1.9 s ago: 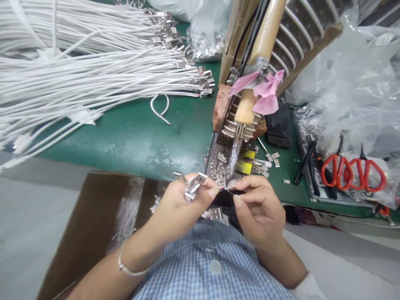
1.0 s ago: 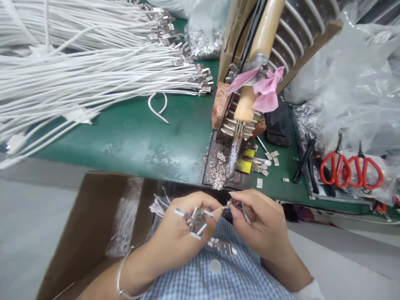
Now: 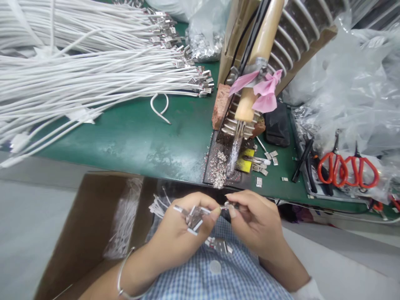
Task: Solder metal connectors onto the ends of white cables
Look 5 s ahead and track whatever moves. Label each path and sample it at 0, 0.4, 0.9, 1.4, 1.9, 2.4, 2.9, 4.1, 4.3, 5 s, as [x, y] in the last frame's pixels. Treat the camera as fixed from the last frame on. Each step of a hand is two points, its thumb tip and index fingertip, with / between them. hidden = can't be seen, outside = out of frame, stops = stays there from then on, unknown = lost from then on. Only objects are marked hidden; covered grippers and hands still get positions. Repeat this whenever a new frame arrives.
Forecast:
bunch of white cables with metal connectors: [194, 219] [194, 211] [192, 199] [195, 186] stops
thin piece of solder wire: [234, 208] [234, 205] [233, 202] [230, 189] [229, 189] [228, 190] [230, 190] [227, 191] [229, 188] [228, 187]
left hand: [218, 211]/[220, 218] [217, 207]/[217, 215] [216, 198]/[216, 205] [215, 187]/[215, 193] [218, 186]/[218, 193] [217, 189]/[217, 195] [219, 191]/[217, 199] [216, 189]/[217, 199] stops
right hand: [233, 209]/[224, 202] [237, 216]/[234, 204] [238, 207]/[237, 214] [236, 198]/[235, 201] [236, 196]/[235, 200] [234, 196]/[233, 201] [234, 195]/[237, 202] [233, 196]/[233, 202] stops

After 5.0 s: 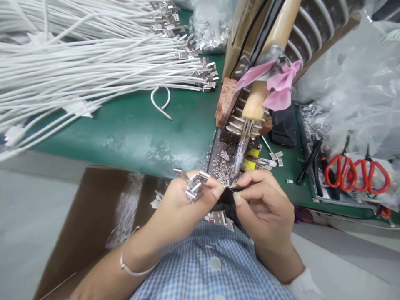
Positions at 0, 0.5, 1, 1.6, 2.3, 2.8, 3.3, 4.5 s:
bunch of white cables with metal connectors: [195, 185] [197, 192] [197, 204] [197, 199] [196, 197] [192, 206] [189, 215] [187, 207]
red-handled scissors: [342, 168] [342, 168] [342, 168] [342, 168] [342, 168] [342, 168] [368, 175] [234, 225]
thin piece of solder wire: [231, 189] [231, 197] [238, 208] [234, 204] hidden hidden hidden hidden
left hand: [220, 188]/[220, 199] [219, 193]/[218, 202] [222, 203]/[223, 210] [220, 198]/[218, 210] [220, 198]/[219, 208] unknown
right hand: [237, 198]/[236, 203] [237, 205]/[235, 209] [242, 211]/[243, 219] [239, 210]/[242, 216] [238, 204]/[241, 212] [343, 175]/[343, 176] [328, 190]/[339, 183] [240, 229]/[231, 221]

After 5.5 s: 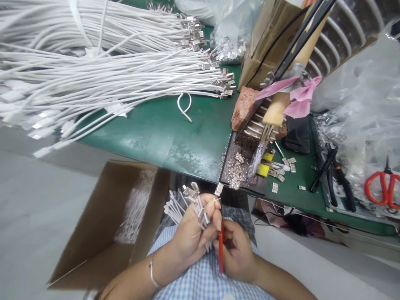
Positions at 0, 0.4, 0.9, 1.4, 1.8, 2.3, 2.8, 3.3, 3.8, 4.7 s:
bunch of white cables with metal connectors: [199, 210] [193, 212] [193, 223] [213, 233] [216, 229] [222, 231] [217, 231] [219, 223] [213, 192] [214, 188]
red-handled scissors: [221, 238] [218, 239] [318, 233] [352, 180] stops
thin piece of solder wire: hidden hidden hidden [273, 204] hidden hidden hidden hidden [249, 198] [250, 190]
left hand: [217, 202]/[217, 208] [210, 201]/[213, 208] [216, 218]/[218, 227] [233, 223]/[235, 239] [231, 221]/[235, 232] [231, 217]/[236, 220] [230, 213]/[231, 222] [229, 210]/[230, 218] [231, 192]/[232, 198] [234, 187]/[235, 194]
right hand: [214, 243]/[214, 230] [213, 244]/[210, 229] [297, 235]/[299, 211] [291, 212]/[282, 208] [247, 217]/[242, 216] [248, 214]/[241, 214] [242, 214]/[236, 215] [247, 210]/[243, 204] [254, 204]/[254, 207] [253, 194]/[254, 198]

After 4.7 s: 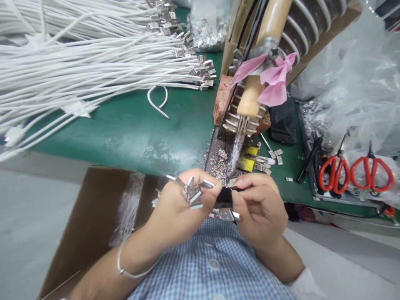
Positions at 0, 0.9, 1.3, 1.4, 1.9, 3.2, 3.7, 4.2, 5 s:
bunch of white cables with metal connectors: [192, 193] [194, 194] [195, 201] [195, 203] [209, 226] [192, 240] [192, 227] [210, 243] [197, 235]
thin piece of solder wire: [231, 191] [228, 196] [227, 198] [227, 201] [237, 225] hidden hidden hidden hidden
left hand: [215, 189]/[216, 196] [216, 191]/[218, 196] [216, 194]/[217, 200] [217, 196]/[218, 204] [228, 229]/[215, 246] [217, 231]/[221, 240] [215, 225]/[206, 241] [213, 263]/[211, 249] [220, 236]/[212, 243]
right hand: [235, 195]/[235, 200] [234, 196]/[233, 202] [232, 203]/[231, 210] [234, 207]/[233, 215] [241, 238]/[239, 231] [232, 238]/[229, 237] [241, 271]/[232, 265] [212, 250]/[215, 257] [227, 233]/[234, 242]

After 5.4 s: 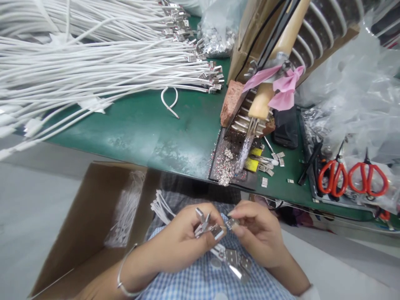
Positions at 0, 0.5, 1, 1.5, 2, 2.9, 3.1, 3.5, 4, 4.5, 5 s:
bunch of white cables with metal connectors: [206, 227] [202, 222] [200, 221] [196, 217] [196, 222] [194, 226] [190, 227] [186, 231] [186, 239] [186, 240] [190, 239]
red-handled scissors: [334, 174] [334, 174] [334, 174] [334, 174] [359, 191] [230, 240] [230, 241] [237, 251] [214, 238] [212, 238] [231, 230]
left hand: [225, 230]/[218, 237] [225, 222]/[219, 230] [221, 214]/[217, 225] [220, 212]/[217, 225] [219, 217]/[216, 228] [213, 219]/[211, 229] [211, 221]/[210, 229] [211, 221]/[203, 235] [203, 215]/[196, 226] [201, 214]/[200, 218] [204, 217]/[206, 227]
right hand: [237, 230]/[233, 219] [236, 221]/[237, 219] [237, 225]/[237, 224] [357, 195]/[337, 189] [326, 191]/[339, 183] [229, 249]/[223, 231] [225, 250]/[222, 234] [229, 283]/[226, 252] [208, 242]/[208, 229] [197, 245]/[202, 233] [232, 231]/[226, 230]

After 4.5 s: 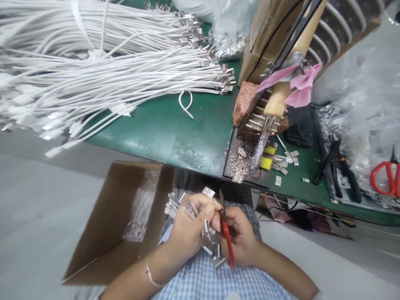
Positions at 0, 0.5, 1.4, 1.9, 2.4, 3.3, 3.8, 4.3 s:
bunch of white cables with metal connectors: [205, 228] [208, 229] [209, 231] [211, 231] [214, 230] [212, 228] [212, 224] [209, 225]
red-handled scissors: [226, 232] [245, 225] [249, 227] [250, 227] [252, 228] [231, 227] [244, 226] [367, 170]
left hand: [219, 206]/[216, 211] [221, 209]/[221, 220] [227, 220]/[227, 231] [229, 219]/[230, 231] [230, 218]/[229, 231] [225, 219]/[219, 226] [235, 216]/[230, 226] [237, 222]/[236, 225]
right hand: [212, 237]/[217, 226] [245, 226]/[240, 224] [249, 226]/[244, 228] [251, 225]/[248, 232] [254, 227]/[251, 232] [227, 239]/[227, 232] [237, 242]/[237, 225] [370, 174]/[369, 175]

